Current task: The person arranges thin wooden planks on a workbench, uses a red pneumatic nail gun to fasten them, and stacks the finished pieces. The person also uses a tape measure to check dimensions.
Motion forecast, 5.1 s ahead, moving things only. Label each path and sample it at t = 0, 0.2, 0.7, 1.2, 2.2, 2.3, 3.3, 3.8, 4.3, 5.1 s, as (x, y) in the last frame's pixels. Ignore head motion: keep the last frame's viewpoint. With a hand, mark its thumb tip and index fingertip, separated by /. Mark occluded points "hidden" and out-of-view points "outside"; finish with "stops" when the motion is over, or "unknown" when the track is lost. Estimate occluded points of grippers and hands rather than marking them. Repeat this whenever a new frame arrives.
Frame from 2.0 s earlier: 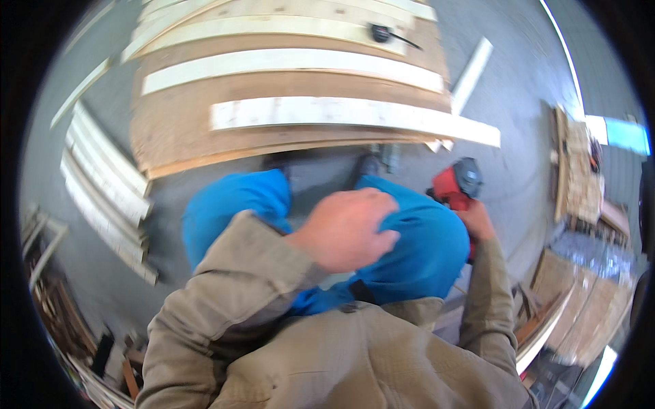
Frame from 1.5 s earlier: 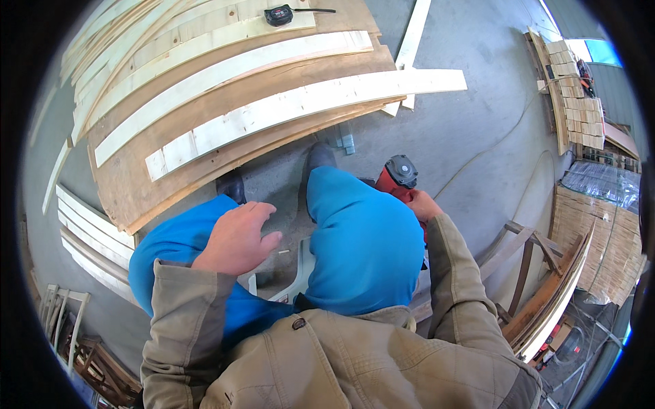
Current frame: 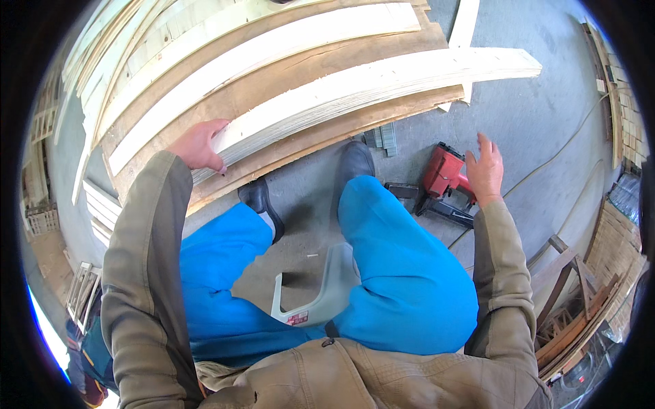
stack of thin pale wooden planks: (368, 86) (371, 84) (352, 87) (328, 100) (337, 107) (339, 109) (340, 124) (350, 123) (351, 122) (350, 116)
left hand: (220, 172)/(232, 127) (220, 168)/(233, 118) (196, 172)/(185, 128) (182, 177)/(169, 160) (186, 183)/(173, 164) (187, 185)/(175, 165) (192, 180)/(190, 157) (196, 177)/(193, 153) (195, 173)/(190, 153) (194, 169)/(189, 152)
right hand: (469, 154)/(478, 136) (445, 118)/(449, 79) (402, 73)/(384, 50) (413, 75)/(396, 49) (438, 93)/(423, 62) (441, 97)/(427, 67) (408, 111)/(388, 64) (299, 150)/(266, 111) (299, 136)/(270, 111) (229, 170)/(210, 153)

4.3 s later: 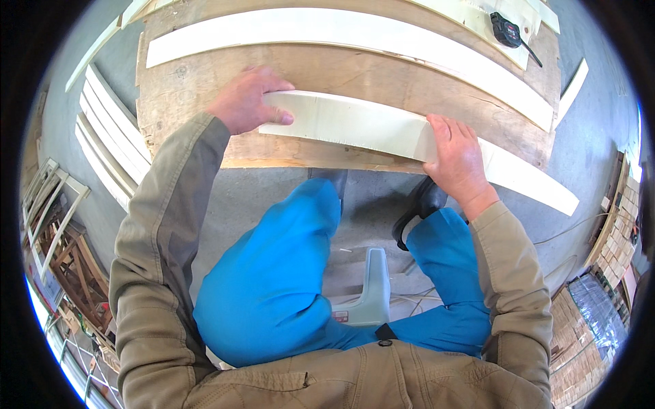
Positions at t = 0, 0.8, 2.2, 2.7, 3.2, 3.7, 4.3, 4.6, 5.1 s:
red pneumatic nail gun: (485, 226) (485, 226) (485, 226) (474, 225) (472, 223) (469, 228) (459, 220) (473, 222) (586, 229)
stack of thin pale wooden planks: (418, 136) (423, 132) (457, 131) (451, 133) stops
left hand: (286, 119)/(287, 90) (288, 114)/(285, 89) (236, 99)/(232, 95) (210, 101)/(209, 100) (198, 103)/(198, 102) (209, 108)/(206, 107) (241, 109)/(238, 107) (265, 110)/(261, 108) (284, 106)/(279, 105)
right hand: (433, 152)/(430, 117) (355, 145)/(344, 114) (516, 222)/(524, 211) (483, 239)/(488, 235) (481, 240)/(488, 231) (478, 242)/(483, 233) (461, 246)/(463, 240) (465, 249)/(465, 244) (571, 258)/(576, 237)

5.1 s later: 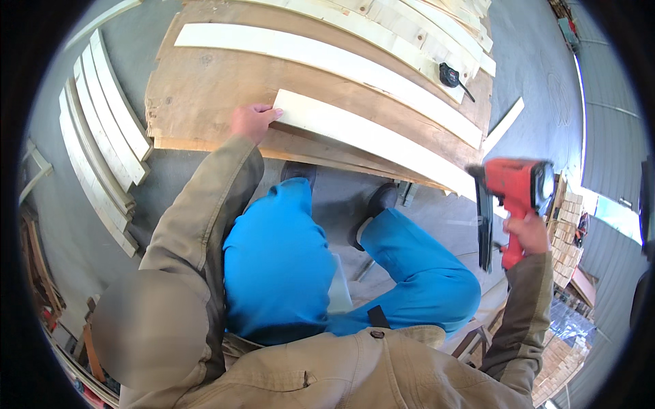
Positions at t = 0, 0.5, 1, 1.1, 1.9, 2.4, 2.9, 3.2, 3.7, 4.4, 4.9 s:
red pneumatic nail gun: (512, 196) (361, 97) (320, 96) (318, 96) (306, 102) (303, 106) (312, 128) (307, 127) (306, 127) (436, 146) (471, 148)
left hand: (279, 112)/(273, 112) (285, 110)/(276, 114) (288, 111)/(281, 114) (288, 112)/(281, 114) (290, 111)/(281, 114) (292, 111)/(282, 113) (292, 111)/(284, 112) (294, 110)/(285, 112) (293, 110)/(285, 113) (286, 109)/(280, 112) (279, 108)/(273, 112)
right hand: (506, 222)/(506, 209) (381, 139)/(373, 111) (338, 130)/(338, 110) (336, 129)/(336, 110) (318, 135)/(325, 123) (317, 133)/(322, 129) (326, 155)/(331, 156) (323, 159)/(328, 160) (321, 157)/(327, 160) (436, 175)/(435, 164) (449, 170)/(450, 158)

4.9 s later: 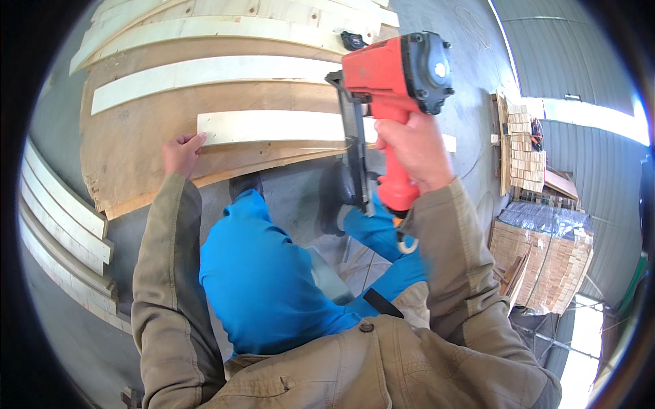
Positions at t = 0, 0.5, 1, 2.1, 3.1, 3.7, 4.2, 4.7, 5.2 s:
red pneumatic nail gun: (389, 97) (362, 131) (367, 121) (372, 144) (402, 134) (435, 121) (428, 192) (413, 191) (406, 178)
stack of thin pale wooden planks: (327, 127) (327, 127) (327, 127) (327, 127) (327, 127) (327, 127) (327, 127) (327, 127) (377, 125)
left hand: (204, 134)/(201, 140) (199, 136)/(196, 141) (198, 136)/(195, 141) (201, 133)/(198, 139) (200, 134)/(196, 140) (189, 140)/(186, 144) (176, 146)/(172, 147) (205, 155)/(201, 103) (213, 149)/(220, 110)
right hand: (378, 126)/(375, 115) (343, 155)/(342, 155) (347, 147)/(347, 147) (358, 169)/(356, 165) (386, 152)/(384, 143) (433, 144)/(428, 133) (429, 208)/(427, 206) (413, 208)/(415, 201) (405, 197)/(414, 185)

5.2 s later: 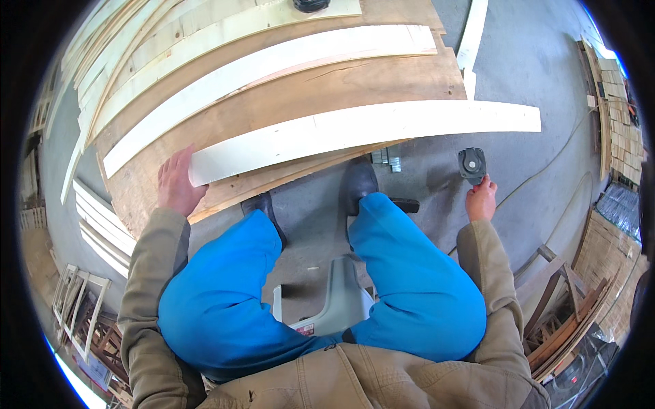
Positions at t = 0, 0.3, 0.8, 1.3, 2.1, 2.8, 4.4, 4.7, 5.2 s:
red pneumatic nail gun: (473, 168) (461, 179) (450, 182) (471, 228) stops
stack of thin pale wooden planks: (358, 125) (376, 121) (376, 117) (397, 123) (389, 167) (397, 193) (75, 311) (97, 271) (116, 260)
left hand: (201, 183)/(191, 147) (196, 177)/(191, 152) (180, 192)/(177, 165) (173, 249)/(161, 211) (272, 297)/(277, 280) (300, 327)/(281, 301) (159, 345)/(167, 333) (195, 312)/(209, 309) (189, 287)/(205, 287)
right hand: (473, 191)/(486, 175) (455, 196)/(473, 179) (437, 199)/(458, 184) (455, 182)/(458, 168) (387, 211)/(386, 206) (366, 199)/(360, 203) (312, 216)/(314, 146) (354, 180)/(357, 139) (388, 179)/(396, 151)

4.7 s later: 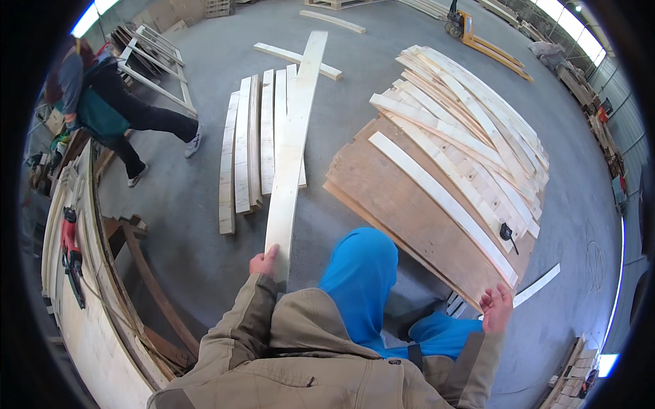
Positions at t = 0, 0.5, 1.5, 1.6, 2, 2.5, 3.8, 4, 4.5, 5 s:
stack of thin pale wooden planks: (296, 128) (274, 134) (264, 127) (267, 133) stops
left hand: (275, 246)/(271, 258) (266, 228)/(265, 243) (257, 183)/(249, 194) (254, 188)/(244, 196) (277, 257)/(270, 261) (285, 235)/(284, 235) (414, 245)/(414, 242) (420, 252)/(421, 248) (424, 271)/(424, 264) (429, 275)/(432, 267)
right hand: (496, 291)/(497, 284) (488, 304)/(491, 300) (473, 308)/(477, 306) (472, 305)/(477, 303) (470, 299)/(475, 295) (491, 304)/(496, 298) (483, 311)/(490, 308) (483, 312)/(491, 308) (478, 317)/(484, 312) (479, 323)/(488, 316)

